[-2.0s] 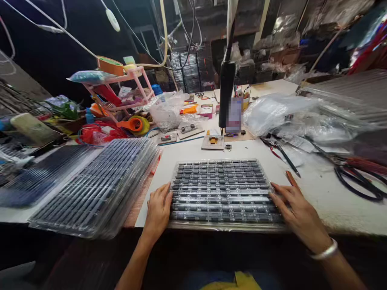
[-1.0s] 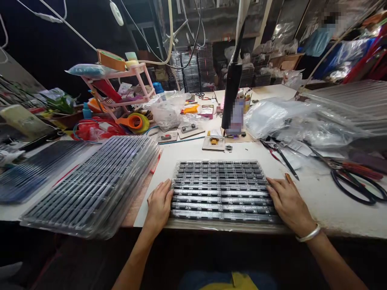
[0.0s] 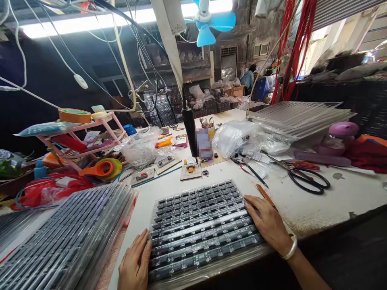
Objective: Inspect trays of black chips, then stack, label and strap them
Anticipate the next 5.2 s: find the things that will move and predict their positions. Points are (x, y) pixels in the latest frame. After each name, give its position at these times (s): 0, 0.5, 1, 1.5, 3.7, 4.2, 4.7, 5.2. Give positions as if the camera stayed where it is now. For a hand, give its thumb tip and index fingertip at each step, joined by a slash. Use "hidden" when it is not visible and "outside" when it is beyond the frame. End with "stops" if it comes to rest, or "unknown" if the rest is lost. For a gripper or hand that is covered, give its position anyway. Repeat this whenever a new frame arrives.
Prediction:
clear ribbed plastic tray cover: (201, 226) (202, 225) (201, 225) (201, 225) (160, 219) (237, 176) (287, 149) (277, 165)
left hand: (150, 245)/(150, 232) (150, 245)/(150, 232) (150, 244)/(150, 230) (149, 245)/(150, 232) (127, 260)/(132, 235) (153, 228)/(160, 217) (168, 217)/(171, 210) (217, 229)/(207, 200)

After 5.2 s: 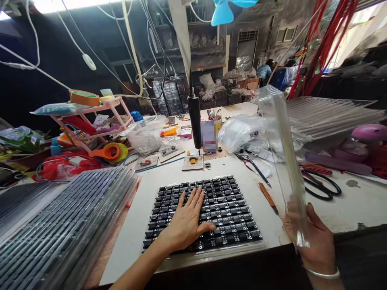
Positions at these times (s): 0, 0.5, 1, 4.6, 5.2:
clear ribbed plastic tray cover: (284, 165) (284, 163) (292, 143) (279, 141) (269, 147)
left hand: (212, 220)/(206, 192) (219, 220)/(213, 192) (203, 209)/(195, 183) (222, 276)/(208, 225) outside/(245, 229)
right hand: (306, 205)/(289, 202) (308, 205)/(290, 201) (308, 204)/(303, 197) (311, 206)/(305, 199) (308, 206)/(299, 195)

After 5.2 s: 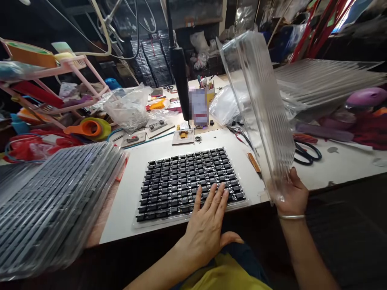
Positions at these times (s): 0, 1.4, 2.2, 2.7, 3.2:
clear ribbed plastic tray cover: (260, 117) hidden (269, 137) (269, 136) (202, 175)
left hand: (241, 240)/(229, 193) (151, 204)/(139, 183) (158, 171)/(154, 160) (182, 169)/(178, 155) (110, 172)/(131, 163)

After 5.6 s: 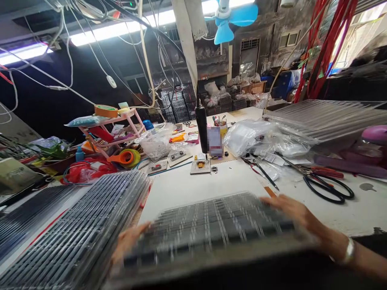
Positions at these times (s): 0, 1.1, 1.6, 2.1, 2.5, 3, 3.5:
clear tray of black chips: (212, 230) (203, 217) (200, 215) stops
clear ribbed plastic tray cover: (212, 223) (203, 214) (200, 213) stops
left hand: (139, 228)/(147, 217) (160, 219)/(160, 207) (171, 195)/(176, 193) (183, 192)/(183, 192) (196, 203)/(196, 188) (197, 202)/(192, 187) (198, 203)/(192, 187)
right hand: (276, 213)/(259, 202) (231, 208)/(224, 194) (223, 243)/(208, 213) (222, 245)/(208, 213) (220, 250)/(208, 210) (208, 212)/(204, 188) (200, 198)/(201, 186)

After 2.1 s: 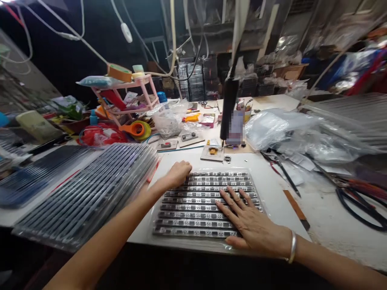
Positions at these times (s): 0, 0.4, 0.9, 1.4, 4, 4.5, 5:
left hand: (190, 175)/(190, 175) (203, 189)/(204, 174) (204, 189)/(200, 172) (205, 190)/(200, 172) (209, 184)/(206, 179) (198, 205)/(195, 183) (157, 213)/(162, 199)
right hand: (225, 238)/(215, 203) (225, 245)/(216, 200) (215, 202)/(213, 177) (208, 185)/(211, 173) unknown

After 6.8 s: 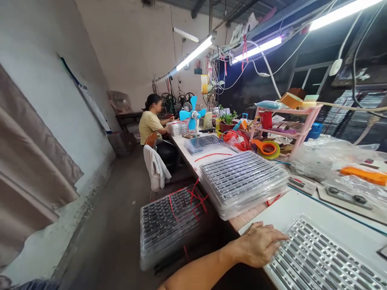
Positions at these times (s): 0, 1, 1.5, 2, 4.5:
clear ribbed plastic tray cover: (327, 262) outside outside hidden hidden
left hand: (283, 248)/(292, 240) (290, 259)/(296, 254) (270, 215)/(278, 213) (302, 277)/(296, 236) (288, 214)/(290, 214)

